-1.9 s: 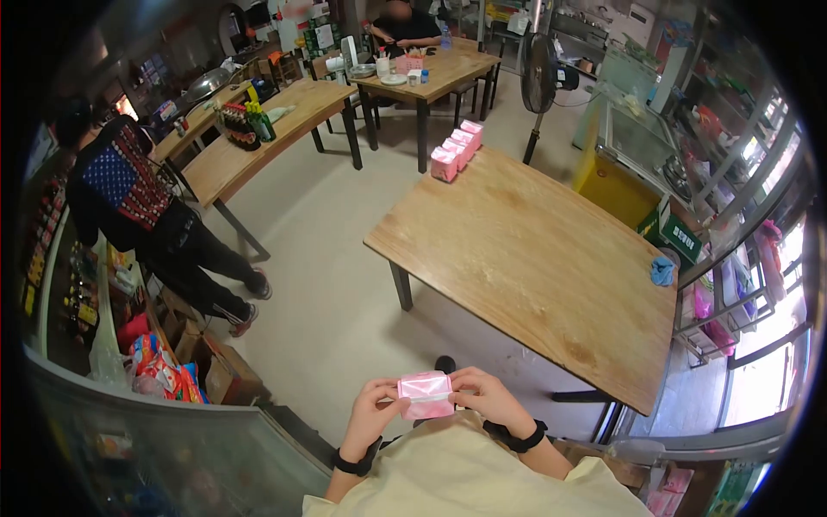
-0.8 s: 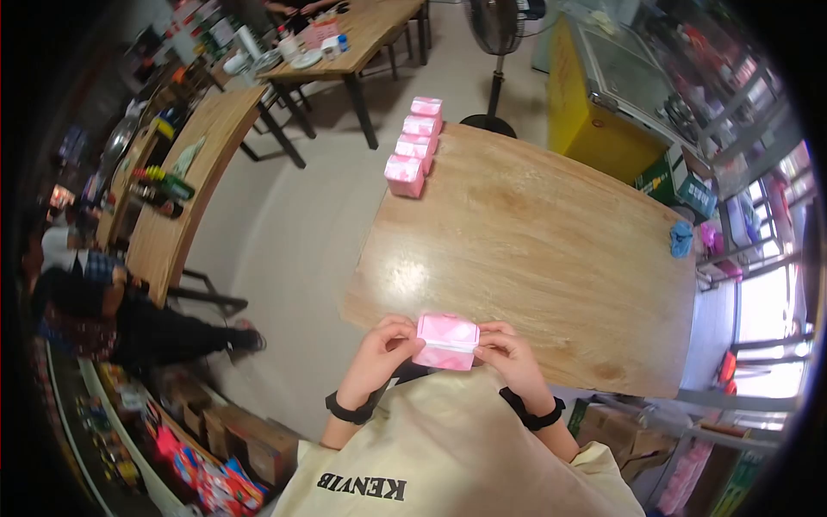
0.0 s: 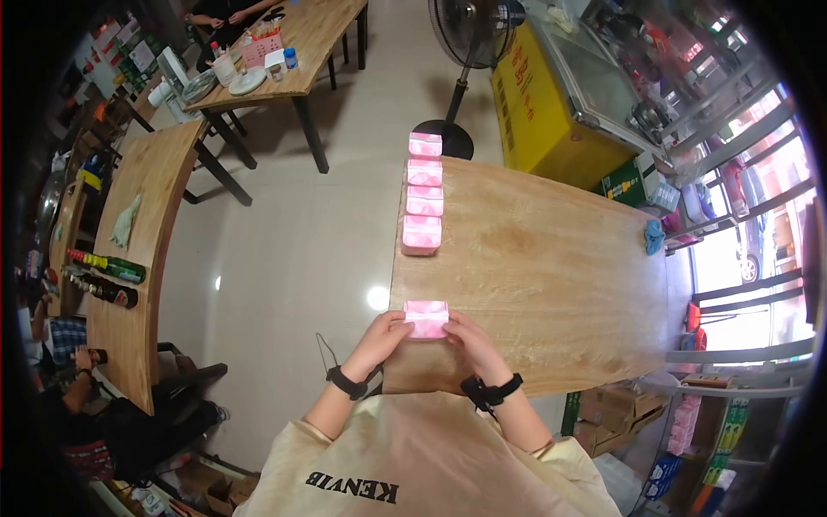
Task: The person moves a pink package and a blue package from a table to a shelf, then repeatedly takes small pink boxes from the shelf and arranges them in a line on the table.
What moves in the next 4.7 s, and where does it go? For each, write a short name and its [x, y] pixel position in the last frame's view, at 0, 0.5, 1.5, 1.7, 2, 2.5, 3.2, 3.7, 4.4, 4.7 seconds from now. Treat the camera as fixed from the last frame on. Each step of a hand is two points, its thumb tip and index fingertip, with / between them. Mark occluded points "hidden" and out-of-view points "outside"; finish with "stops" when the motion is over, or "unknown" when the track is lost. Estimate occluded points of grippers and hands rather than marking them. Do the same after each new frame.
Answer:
small pink tissue pack: [425, 319] [418, 263] stops
left hand: [411, 328]/[408, 318] [410, 273]/[404, 263] [426, 372]/[423, 358] [448, 390]/[443, 375] [497, 429]/[491, 410] [590, 488]/[592, 470] [649, 471]/[653, 457] [678, 428]/[676, 424] [689, 417]/[685, 413] [689, 417]/[687, 415]
right hand: [447, 325]/[440, 312] [428, 274]/[430, 261] [534, 384]/[538, 371] [549, 408]/[552, 393] [580, 448]/[580, 434] outside/[597, 515] outside/[609, 515] [649, 483]/[645, 479] [687, 435]/[685, 434] [690, 427]/[687, 425]

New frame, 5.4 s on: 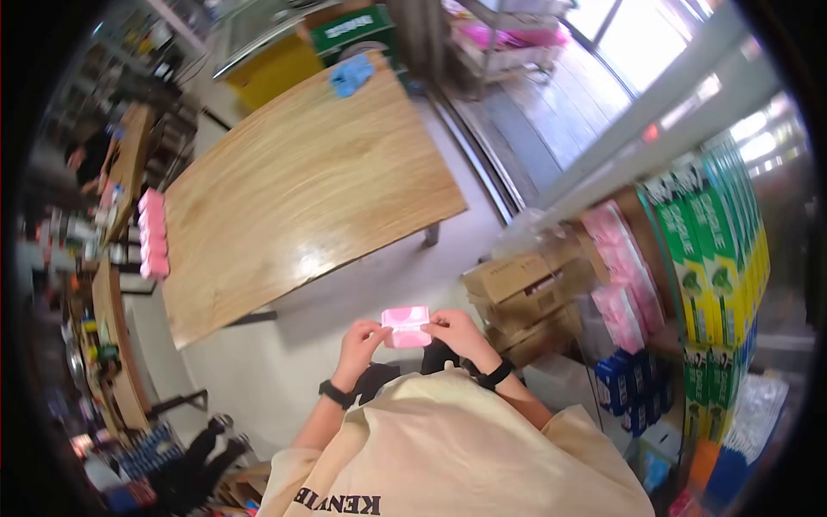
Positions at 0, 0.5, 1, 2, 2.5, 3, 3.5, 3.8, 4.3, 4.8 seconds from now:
small pink tissue pack: [406, 327] [276, 382] [221, 433] [158, 351] [154, 324] [159, 291] [157, 284] stops
left hand: [386, 332]/[384, 335] [258, 403]/[259, 402] [212, 452]/[214, 450] [144, 362]/[147, 361] [138, 331]/[141, 331] [147, 300]/[150, 298] [145, 294]/[147, 287] [146, 296]/[146, 288] [140, 312]/[146, 304] [158, 345]/[156, 322]
right hand: [424, 328]/[429, 330] [265, 389]/[272, 389] [208, 435]/[213, 435] [145, 343]/[152, 343] [144, 316]/[148, 316] [151, 291]/[153, 290] [149, 288]/[154, 279] [148, 287]/[159, 276] [154, 300]/[172, 295] [176, 360]/[197, 355]

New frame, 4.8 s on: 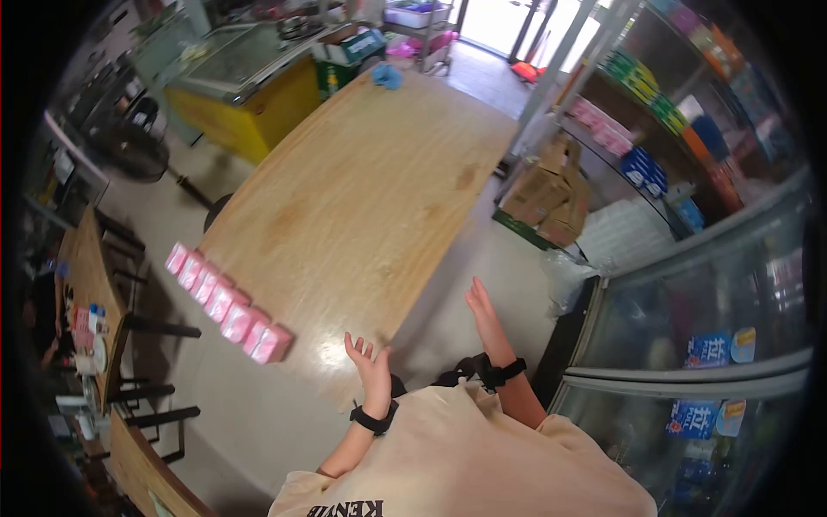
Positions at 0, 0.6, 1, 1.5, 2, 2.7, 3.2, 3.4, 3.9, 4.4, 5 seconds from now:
small pink tissue pack: hidden [606, 135] [606, 135] [606, 135] [606, 135] [606, 135] [598, 147] [583, 148] [589, 164] [595, 262] [531, 326]
left hand: [386, 350]/[348, 334] [553, 309]/[517, 288] [581, 280]/[550, 259] [588, 166]/[570, 155] [575, 143]/[567, 152] [614, 124]/[612, 128] [598, 137]/[595, 141] [585, 138]/[582, 143] [602, 164]/[602, 168] [611, 272]/[607, 273] [554, 336]/[551, 341]
right hand: [470, 293]/[475, 280] [654, 358]/[641, 349] [640, 372]/[625, 363] [665, 281]/[652, 278] [651, 221]/[636, 223] [622, 135]/[620, 139] [609, 144]/[608, 146] [596, 141]/[598, 142] [604, 150]/[607, 150] [612, 243]/[613, 241] [539, 304]/[535, 305]

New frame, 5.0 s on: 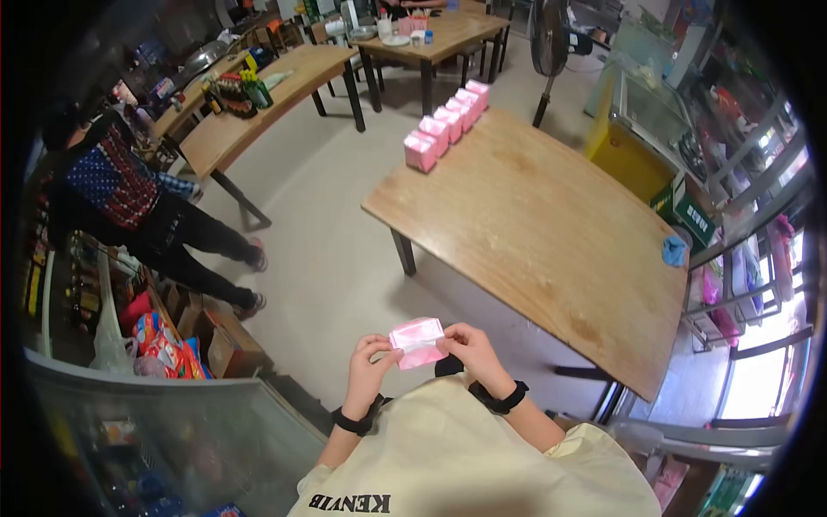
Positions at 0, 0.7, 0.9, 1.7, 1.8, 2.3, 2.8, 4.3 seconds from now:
small pink tissue pack: [417, 343] [460, 248] [457, 229] [402, 173] [402, 169] stops
left hand: [399, 353]/[395, 351] [449, 227]/[444, 229] [447, 207]/[443, 208] [390, 149]/[390, 152] [389, 151]/[392, 153] [392, 152]/[398, 152] [387, 149]/[384, 142] [489, 458]/[508, 456]
right hand: [440, 341]/[440, 340] [486, 234]/[485, 239] [481, 213]/[480, 217] [409, 162]/[410, 163] [406, 159]/[408, 157] [407, 147]/[411, 145] [424, 155]/[427, 157] [431, 509]/[442, 505]

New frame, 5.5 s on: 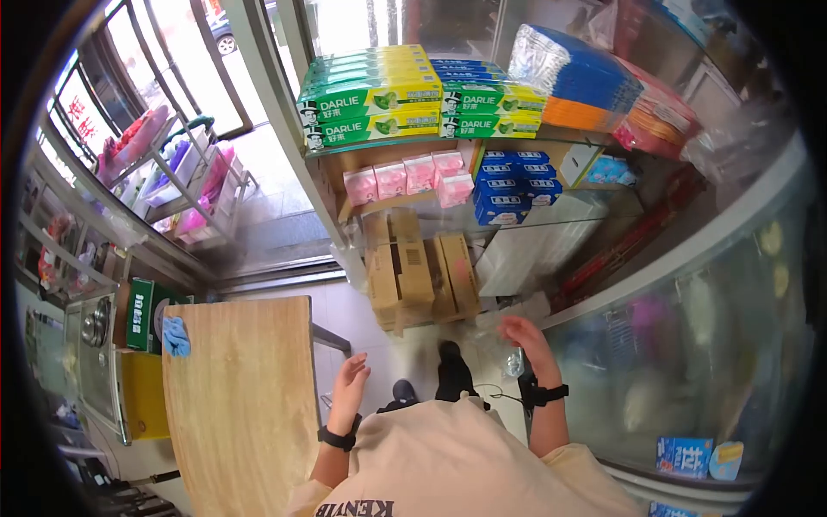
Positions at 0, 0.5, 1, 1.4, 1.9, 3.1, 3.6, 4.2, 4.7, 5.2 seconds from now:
small pink tissue pack: [454, 189] [454, 189] [459, 192] [411, 273] [407, 457] outside outside outside stops
left hand: [367, 371]/[366, 356] [431, 220]/[439, 222] [448, 181]/[448, 179] [402, 285]/[405, 289] [424, 477]/[424, 475] outside outside outside outside outside
right hand: [509, 329]/[504, 320] [507, 198]/[500, 196] [468, 189]/[465, 186] [423, 258]/[420, 258] [406, 446]/[404, 442] outside outside outside stops

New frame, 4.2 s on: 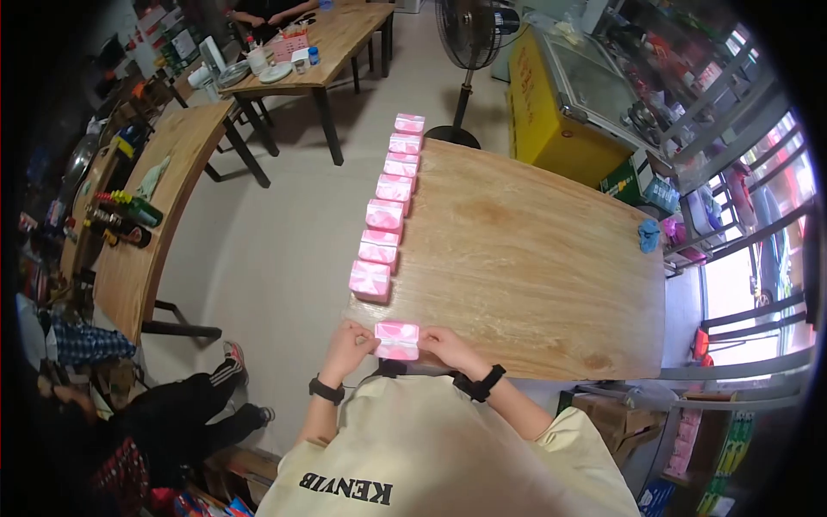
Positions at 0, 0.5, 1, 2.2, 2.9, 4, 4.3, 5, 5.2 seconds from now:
small pink tissue pack: [397, 340] [366, 318] [367, 312] stops
small pink tissue pack: [693, 416] [693, 416] [693, 416] [693, 416] [693, 416] [693, 416] [693, 416] [689, 423] [675, 439]
left hand: [377, 343]/[372, 341] [346, 312]/[346, 314] [346, 308]/[347, 309] [474, 409]/[468, 405] [556, 509]/[560, 503] [677, 430]/[679, 427] [702, 444]/[706, 442] [691, 420]/[691, 416] [675, 434]/[672, 434]
right hand: [415, 342]/[414, 342] [378, 319]/[377, 319] [378, 314]/[377, 310] [521, 438]/[523, 429] outside [646, 490]/[645, 487] [686, 459]/[688, 455] [688, 433]/[687, 432] [675, 447]/[673, 449]

